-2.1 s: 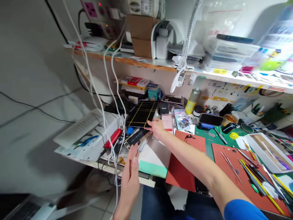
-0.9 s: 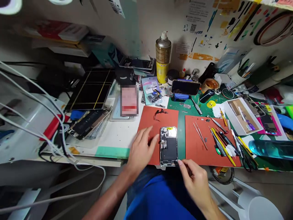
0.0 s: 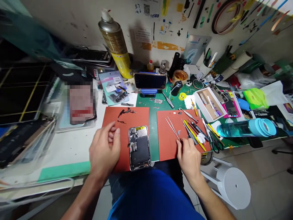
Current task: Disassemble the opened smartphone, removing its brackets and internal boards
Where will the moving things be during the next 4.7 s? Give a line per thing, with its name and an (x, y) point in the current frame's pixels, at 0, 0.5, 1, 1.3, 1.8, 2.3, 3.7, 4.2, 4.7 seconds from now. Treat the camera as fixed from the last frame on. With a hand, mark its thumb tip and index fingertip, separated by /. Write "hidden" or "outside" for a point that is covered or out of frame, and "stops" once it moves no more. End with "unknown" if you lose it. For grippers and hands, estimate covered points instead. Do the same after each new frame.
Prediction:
opened smartphone: (139, 147) (139, 147) (139, 147) (139, 147) (139, 147) (139, 147) (127, 144) (139, 139) (127, 142)
black handheld air blower: (176, 88) (176, 88) (176, 88) (176, 88) (176, 88) (176, 88) (184, 100) (182, 112) (179, 126)
left hand: (118, 130)/(115, 123) (124, 141)/(122, 133) (132, 174)/(125, 142) (136, 174)/(127, 141) (137, 177)/(126, 141) (136, 173)/(127, 141) (115, 143)/(128, 134) (113, 145)/(134, 138) (103, 144)/(124, 136)
right hand: (180, 141)/(180, 142) (179, 147)/(176, 149) (194, 140)/(195, 138) (190, 136)/(191, 137) (189, 137)/(193, 135) (189, 138)/(193, 136) (168, 99)/(172, 101) unknown

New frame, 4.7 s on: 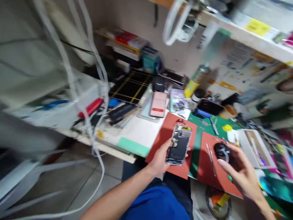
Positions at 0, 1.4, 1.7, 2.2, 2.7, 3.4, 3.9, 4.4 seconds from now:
black handheld air blower: (225, 154) (209, 151) (209, 151) (207, 169) (205, 173) (204, 170) (190, 165) (187, 169)
right hand: (220, 163)/(223, 150) (209, 155)/(207, 144) (208, 156)/(208, 144) (203, 175)/(207, 162) (204, 183)/(205, 169) (204, 182)/(203, 166) (191, 178)/(190, 161) (191, 184)/(189, 165)

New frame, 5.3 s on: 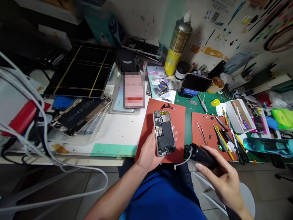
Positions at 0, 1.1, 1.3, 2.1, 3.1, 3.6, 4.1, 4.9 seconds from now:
opened smartphone: (164, 133) (159, 141) (159, 141) (161, 141) (161, 142) (164, 145) (167, 147) (176, 144)
black handheld air blower: (201, 156) (229, 91) (227, 91) (228, 94) (213, 93) stops
left hand: (156, 128)/(168, 123) (155, 138)/(158, 128) (155, 137)/(158, 129) (155, 135)/(161, 128) (153, 134)/(165, 130) (155, 136)/(165, 129) (157, 139)/(167, 132) (170, 169)/(169, 136)
right hand: (198, 165)/(201, 149) (220, 92)/(227, 91) (220, 93)/(227, 91) (222, 93)/(229, 90) unknown

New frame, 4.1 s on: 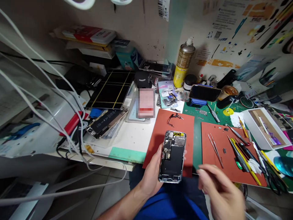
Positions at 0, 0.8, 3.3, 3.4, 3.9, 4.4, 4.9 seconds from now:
opened smartphone: (173, 156) (182, 155) stops
red-capped precision screwdriver: (244, 152) (244, 152) (223, 147) (224, 145) (199, 134) (197, 136) (196, 136)
left hand: (163, 147)/(174, 141) (177, 181)/(176, 145) (182, 173)/(183, 159) (183, 174)/(184, 160) (183, 174)/(185, 158) stops

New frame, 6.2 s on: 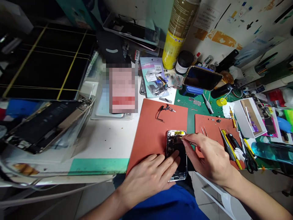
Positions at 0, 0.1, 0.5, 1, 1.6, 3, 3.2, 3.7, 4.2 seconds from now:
black flex cable: (164, 111) (164, 111) (164, 111) (143, 120) (109, 129) stops
left hand: (175, 181)/(177, 158) (175, 181)/(178, 159) (159, 140)/(163, 130) (144, 136)/(151, 126) (91, 152)/(94, 143) (172, 181)/(174, 164) stops
right hand: (188, 144)/(183, 141) (189, 143)/(184, 140) (188, 143)/(186, 141) (188, 145)/(188, 140) (187, 142)/(187, 139) (185, 144)/(186, 146) (185, 145)/(184, 149) (185, 142)/(185, 146) (187, 143)/(186, 143)

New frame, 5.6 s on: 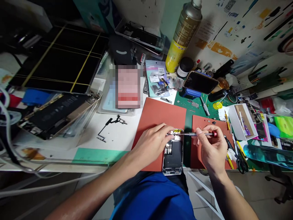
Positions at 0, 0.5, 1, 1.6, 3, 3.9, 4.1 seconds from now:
red-capped precision screwdriver: (197, 134) (202, 135) (206, 133) (188, 131) (175, 129) (177, 129) (181, 130)
left hand: (172, 135)/(175, 133) (168, 111)/(169, 115) (163, 111)/(167, 113) (174, 182)/(175, 157) (173, 175)/(174, 153) (180, 168)/(173, 139) (180, 168)/(172, 140)
right hand: (197, 131)/(203, 131) (202, 131)/(209, 133) (203, 130)/(212, 131) (185, 129)/(188, 129) (174, 132)/(173, 131) (175, 132)/(174, 129) (180, 131)/(179, 129)

